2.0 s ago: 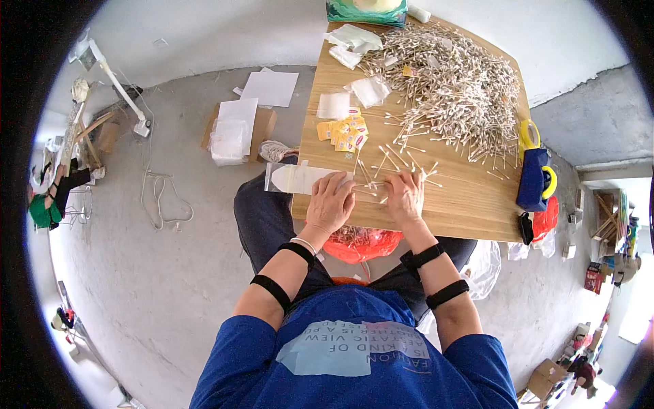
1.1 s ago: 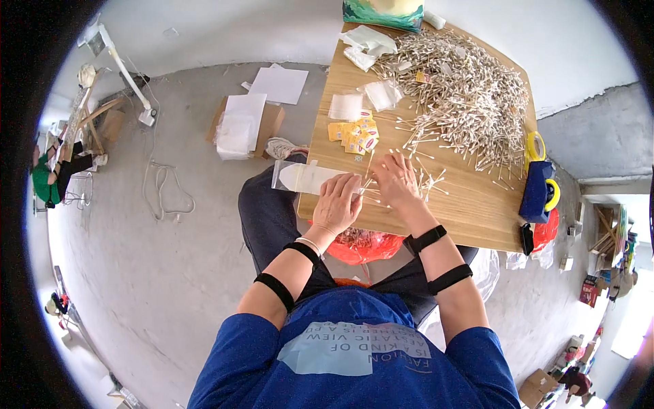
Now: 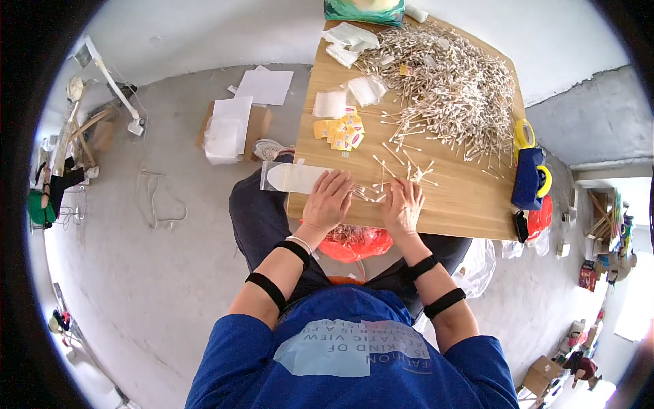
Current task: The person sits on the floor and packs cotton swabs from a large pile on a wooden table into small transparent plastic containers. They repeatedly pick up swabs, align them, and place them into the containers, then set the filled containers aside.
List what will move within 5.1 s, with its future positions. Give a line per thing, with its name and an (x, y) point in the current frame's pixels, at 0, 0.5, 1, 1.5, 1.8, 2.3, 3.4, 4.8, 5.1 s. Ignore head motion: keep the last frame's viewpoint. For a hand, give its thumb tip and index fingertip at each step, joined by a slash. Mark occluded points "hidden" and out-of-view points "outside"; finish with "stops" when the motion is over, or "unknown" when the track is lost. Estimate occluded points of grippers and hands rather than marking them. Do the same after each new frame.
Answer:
small bunch of cotton swabs: (361, 192) (354, 187) (361, 191) (359, 190) (359, 190) (358, 188) (347, 182) (346, 183) (341, 184)
left hand: (350, 196)/(352, 178) (348, 195)/(349, 178) (349, 193)/(351, 175) (348, 194)/(347, 174) (348, 194)/(348, 178) (349, 194)/(351, 172) (330, 185)/(321, 158) (326, 188)/(328, 167) (328, 192)/(328, 170)
right hand: (387, 192)/(390, 182) (358, 181)/(357, 174) (399, 194)/(398, 182) (392, 190)/(391, 181) (399, 181)/(401, 176) (370, 180)/(369, 168) (357, 200)/(366, 169) (352, 194)/(366, 165) (343, 198)/(355, 169)

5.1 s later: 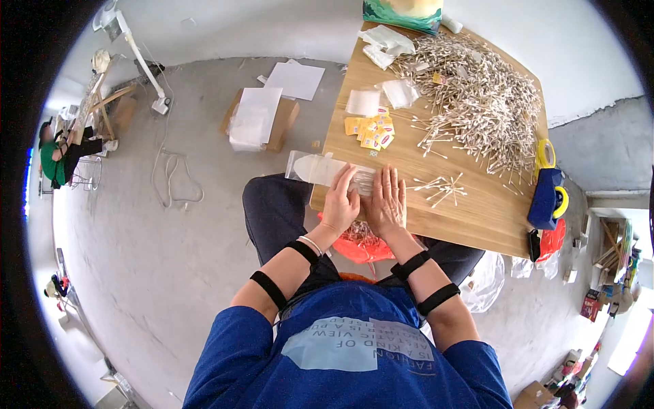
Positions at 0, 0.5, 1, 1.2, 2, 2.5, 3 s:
small bunch of cotton swabs: (365, 182) (356, 179) (356, 181) (357, 182) (366, 187) (374, 184) (384, 185)
left hand: (351, 189)/(353, 167) (343, 187)/(344, 164) (341, 184)/(344, 163) (343, 183)/(345, 162) (352, 183)/(347, 165) (364, 192)/(354, 165) (377, 192)/(380, 170)
right hand: (364, 196)/(380, 169) (366, 176)/(367, 170) (367, 174)/(369, 166) (369, 169)/(369, 161) (381, 169)/(382, 166) (385, 222)/(386, 218) (425, 192)/(425, 180)

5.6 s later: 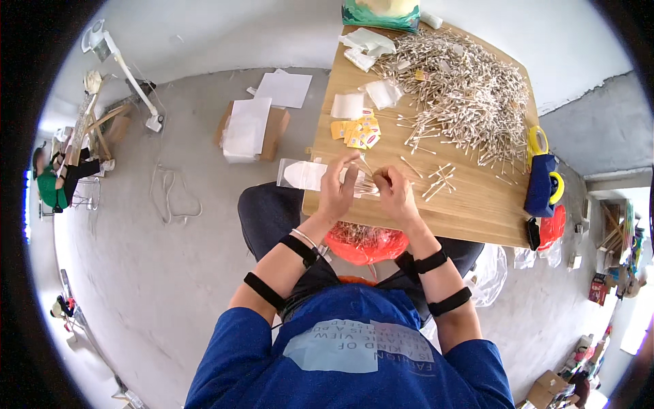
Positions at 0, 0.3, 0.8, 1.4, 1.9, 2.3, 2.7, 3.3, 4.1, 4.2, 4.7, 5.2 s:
small bunch of cotton swabs: (365, 186) (367, 189) (367, 189) (370, 192) (369, 190) (361, 183) (353, 184) (350, 182) (349, 181) (349, 181) (361, 186) (358, 184)
left hand: (355, 168)/(355, 156) (368, 169)/(372, 167) (353, 212)/(351, 196) (361, 200)/(361, 183) (363, 200)/(362, 177) (363, 199)/(354, 169) (351, 191)/(344, 162) (337, 179)/(338, 161) (338, 173)/(336, 157) (339, 174)/(337, 157) (344, 174)/(344, 155) (343, 174)/(342, 155)
right hand: (377, 178)/(378, 176) (375, 191)/(375, 189) (382, 229)/(383, 225) (397, 177)/(401, 172) (396, 186)/(401, 180) (373, 173)/(373, 167) (363, 204)/(367, 178) unknown

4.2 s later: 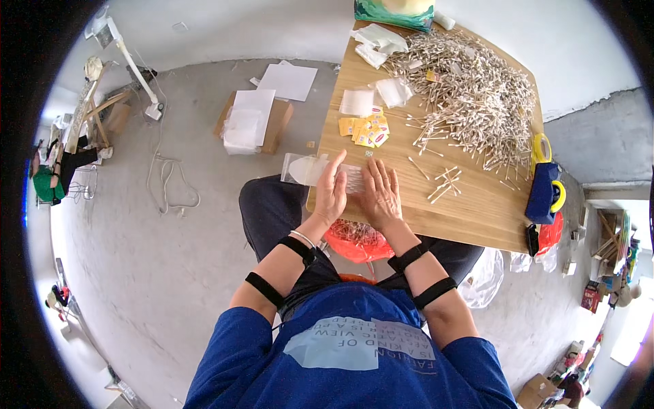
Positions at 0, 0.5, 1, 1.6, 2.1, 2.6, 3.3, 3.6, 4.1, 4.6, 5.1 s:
small bunch of cotton swabs: (355, 180) (367, 185) (364, 183) (359, 182) (365, 182) (362, 183) (369, 184) (374, 185) (375, 185) (373, 186) (368, 183)
left hand: (344, 172)/(343, 154) (350, 172)/(350, 153) (349, 172)/(349, 152) (346, 174)/(349, 156) (346, 174)/(343, 153) (345, 175)/(345, 153) (357, 178)/(356, 158) (365, 182)/(366, 167) (366, 182)/(368, 167) (366, 181)/(366, 170) (348, 177)/(350, 155)
right hand: (354, 195)/(365, 166) (391, 180)/(396, 166) (378, 177)/(384, 163) (371, 176)/(376, 173) (378, 166)/(381, 161) (375, 177)/(380, 173) (379, 167)/(381, 164) (380, 170)/(383, 167) (376, 165)/(379, 162) (377, 160)/(380, 160) (384, 176)/(382, 164)

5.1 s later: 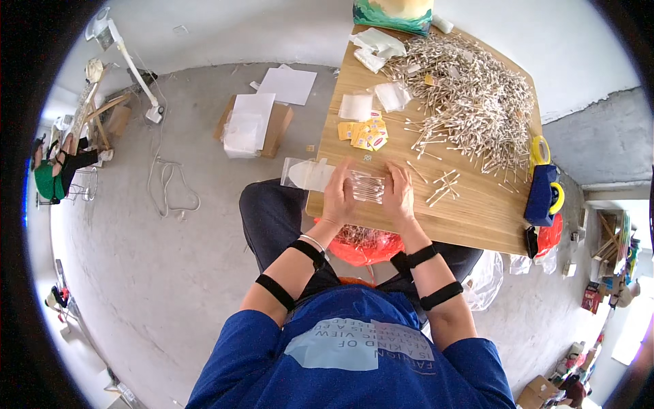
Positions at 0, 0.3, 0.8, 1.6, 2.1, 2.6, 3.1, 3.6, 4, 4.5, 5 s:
left hand: (348, 181)/(349, 159) (348, 182)/(354, 160) (351, 185)/(358, 163) (352, 176)/(354, 160) (371, 185)/(370, 186) (357, 217)/(356, 216) (349, 175)/(349, 155) (346, 172)/(350, 159) stops
right hand: (383, 180)/(381, 168) (371, 186)/(372, 168) (368, 191)/(372, 167) (381, 170)/(382, 168) (369, 200)/(372, 200) (382, 180)/(382, 179) (383, 181)/(383, 169) (377, 176)/(379, 161) (376, 177)/(372, 165) (382, 178)/(376, 162) (379, 181)/(385, 160)

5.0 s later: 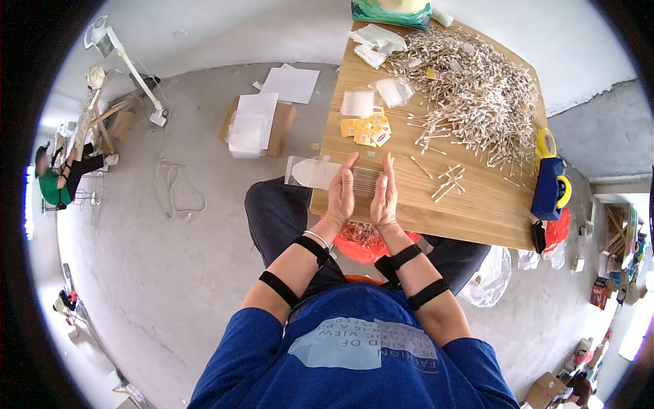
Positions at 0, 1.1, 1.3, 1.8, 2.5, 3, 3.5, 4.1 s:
left hand: (344, 170)/(354, 156) (351, 203)/(351, 187) (361, 212)/(359, 191) (361, 213)/(360, 192) (366, 211)/(359, 187) (369, 206)/(359, 180) (369, 201)/(359, 178) (362, 194)/(358, 172)
right hand: (381, 177)/(388, 156) (353, 207)/(374, 171) (360, 204)/(373, 170) (361, 203)/(373, 169) (362, 203)/(373, 170) (361, 202)/(373, 170) stops

